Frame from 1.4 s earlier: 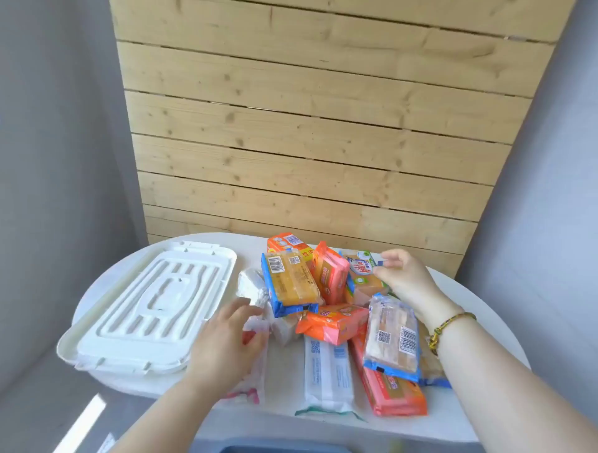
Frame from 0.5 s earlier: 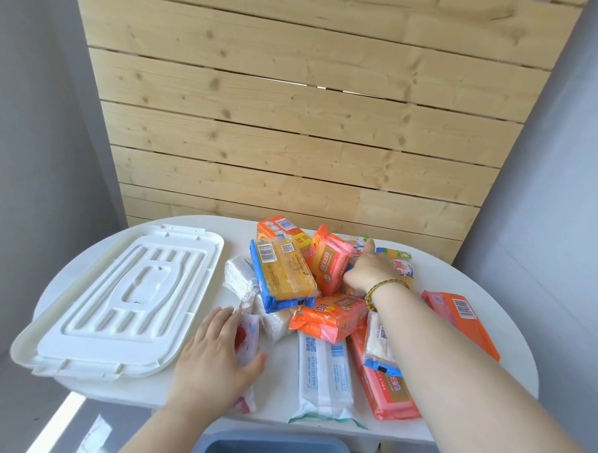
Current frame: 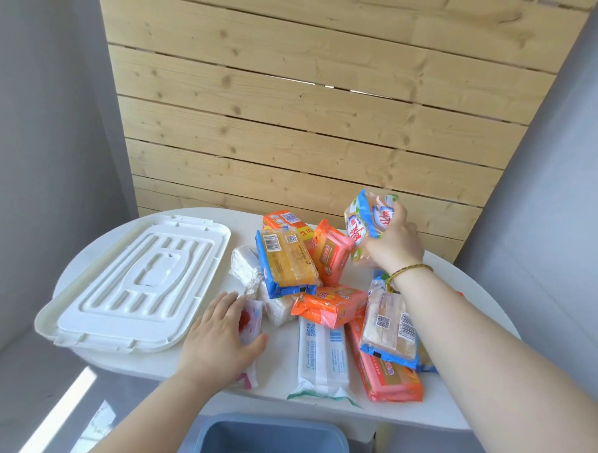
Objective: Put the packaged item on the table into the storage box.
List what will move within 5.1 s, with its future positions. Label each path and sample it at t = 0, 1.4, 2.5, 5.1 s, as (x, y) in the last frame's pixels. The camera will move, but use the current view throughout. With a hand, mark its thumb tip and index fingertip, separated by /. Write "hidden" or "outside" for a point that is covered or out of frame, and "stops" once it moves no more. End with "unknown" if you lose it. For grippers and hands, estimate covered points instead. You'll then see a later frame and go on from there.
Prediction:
soap pack with green and blue label: (370, 219) outside outside hidden
left hand: (263, 335)/(246, 281) outside outside (243, 328)/(245, 321)
right hand: (365, 235)/(394, 202) outside/(262, 445) outside unknown

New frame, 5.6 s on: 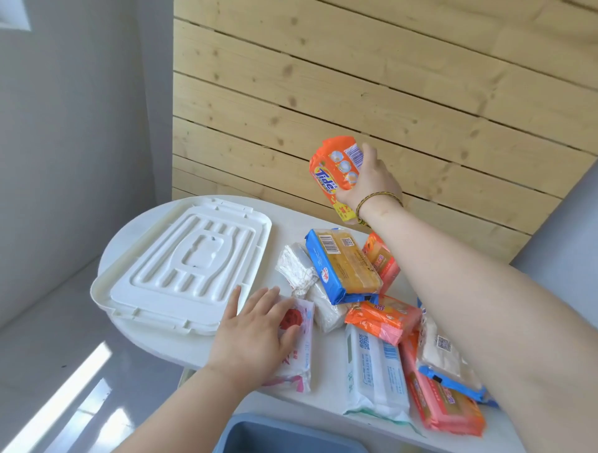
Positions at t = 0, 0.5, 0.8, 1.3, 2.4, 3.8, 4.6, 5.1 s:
orange Tide soap pack: (339, 176) (383, 208) (354, 351) outside outside outside outside outside
yellow soap in blue-edged wrapper: (342, 265) (342, 265) (342, 265) (342, 265) (342, 265) (342, 265) (334, 260) (295, 271)
left hand: (295, 329)/(293, 324) (288, 363)/(287, 336) (235, 445)/(246, 438) outside outside (236, 449)/(240, 421) (269, 379)/(273, 366) (219, 422)/(234, 323)
right hand: (334, 190)/(362, 147) (397, 235)/(433, 154) (383, 452)/(387, 329) outside outside outside (311, 274)/(362, 234) (291, 302)/(320, 241)

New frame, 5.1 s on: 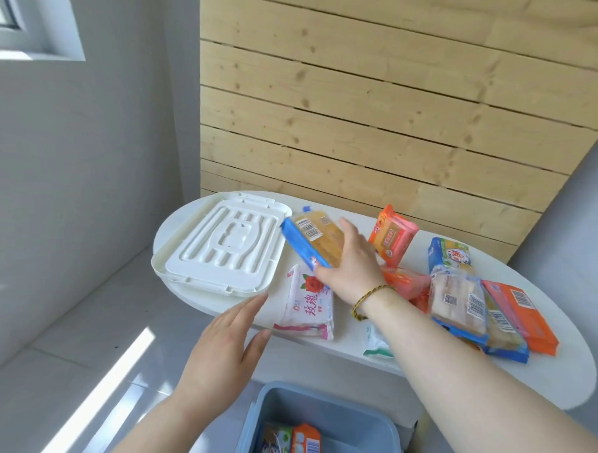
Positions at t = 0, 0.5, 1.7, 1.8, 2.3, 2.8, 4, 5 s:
yellow soap in blue-edged wrapper: (316, 239) (305, 278) stops
white tied soap bundle: (327, 249) (326, 240) (353, 198) (362, 203) (396, 377) outside outside outside
left hand: (266, 337)/(269, 278) (305, 347)/(291, 280) (310, 352)/(300, 278) (311, 355)/(302, 283) (282, 403)/(289, 356) (284, 430)/(287, 395) (255, 444)/(261, 394) (253, 447)/(259, 398)
right hand: (314, 264)/(336, 215) (311, 249)/(328, 227) (342, 216)/(373, 163) (352, 224)/(383, 163) (416, 430)/(388, 300) outside/(348, 413) outside/(357, 421) outside

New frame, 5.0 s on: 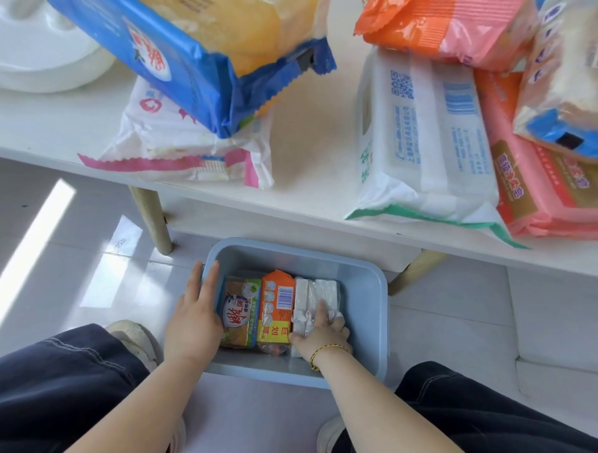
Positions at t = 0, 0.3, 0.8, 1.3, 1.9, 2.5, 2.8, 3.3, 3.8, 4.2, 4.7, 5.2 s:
yellow soap in blue-edged wrapper: (210, 42) (210, 42) (210, 42) (210, 42) (210, 42) (182, 7) (197, 29) outside (298, 285) (296, 299) (274, 278) (265, 277)
white tied soap bundle: (316, 308) (324, 322) stops
left hand: (207, 309)/(210, 258) (205, 308)/(208, 259) (206, 310)/(212, 259) (207, 307)/(214, 258) (239, 288)/(242, 246) (109, 272)/(178, 108) (76, 246)/(123, 51) (87, 226)/(22, 30) (164, 294)/(175, 265) (224, 297)/(218, 257) (212, 302)/(203, 255) (209, 306)/(205, 259)
right hand: (293, 330)/(322, 298) (262, 297)/(267, 268) (249, 311)/(267, 289) (264, 304)/(277, 273) (294, 302)/(284, 266) outside (172, 85)/outside (158, 29)/outside (300, 444)/(242, 293) (306, 333)/(297, 323) (285, 285)/(279, 254) (279, 283)/(272, 256)

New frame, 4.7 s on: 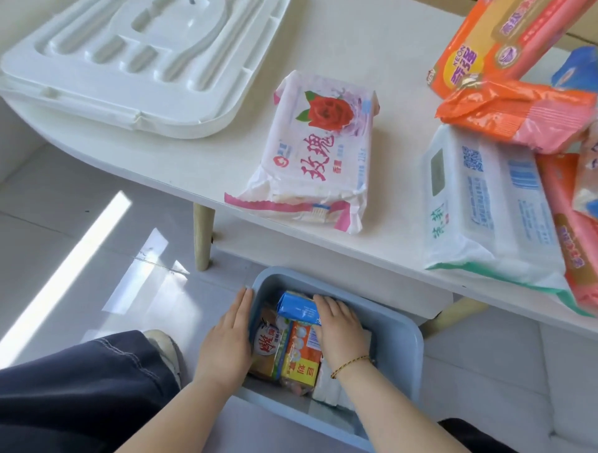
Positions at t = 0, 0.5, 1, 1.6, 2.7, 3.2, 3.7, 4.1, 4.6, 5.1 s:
white and pink rose soap pack: (316, 149) (316, 149) (316, 149) (316, 149) (316, 149) (321, 132) (302, 144) (291, 344) (305, 353) (279, 341)
left hand: (248, 325)/(246, 277) (244, 327)/(246, 282) (243, 326)/(246, 282) (243, 325)/(246, 281) (235, 304)/(256, 282) (296, 109)/(253, 73) (272, 183)/(271, 53) (246, 372)/(280, 342) (240, 338)/(234, 307) (244, 329)/(237, 294)
right hand: (316, 317)/(313, 285) (309, 313)/(304, 286) (291, 334)/(300, 296) (284, 344)/(300, 303) (323, 315)/(300, 298) (339, 131)/(377, 117) (319, 153)/(341, 101) (279, 362)/(300, 294) (300, 347)/(309, 338) (276, 323)/(301, 312)

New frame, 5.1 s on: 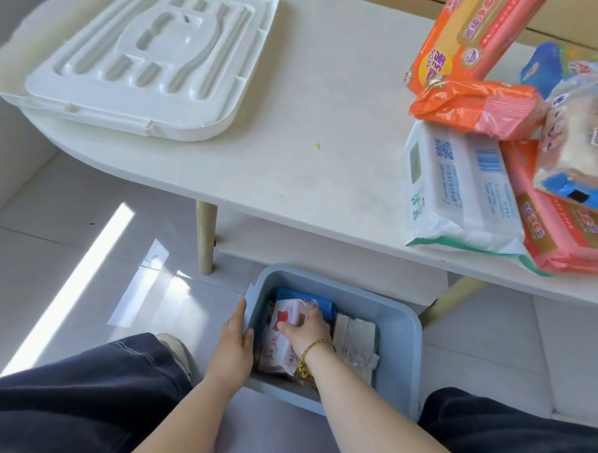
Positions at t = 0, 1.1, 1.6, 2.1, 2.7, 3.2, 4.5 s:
white and pink rose soap pack: (284, 336) (262, 337) (265, 350) stops
orange and pink soap pack: (478, 108) (478, 108) (478, 108) (478, 108) (463, 107) outside outside
white and green soap pack: (462, 190) (462, 190) (462, 190) (462, 190) (462, 190) (470, 186) (511, 189)
left hand: (250, 325)/(241, 293) (255, 329)/(242, 292) (272, 299)/(273, 270) (312, 242)/(286, 201) (324, 241)/(298, 170) (499, 176)/(415, 140) (472, 209)/(442, 291)
right hand: (280, 319)/(303, 308) (259, 320)/(266, 302) (308, 306)/(313, 290) (596, 128)/outside (494, 125)/(494, 77) outside outside

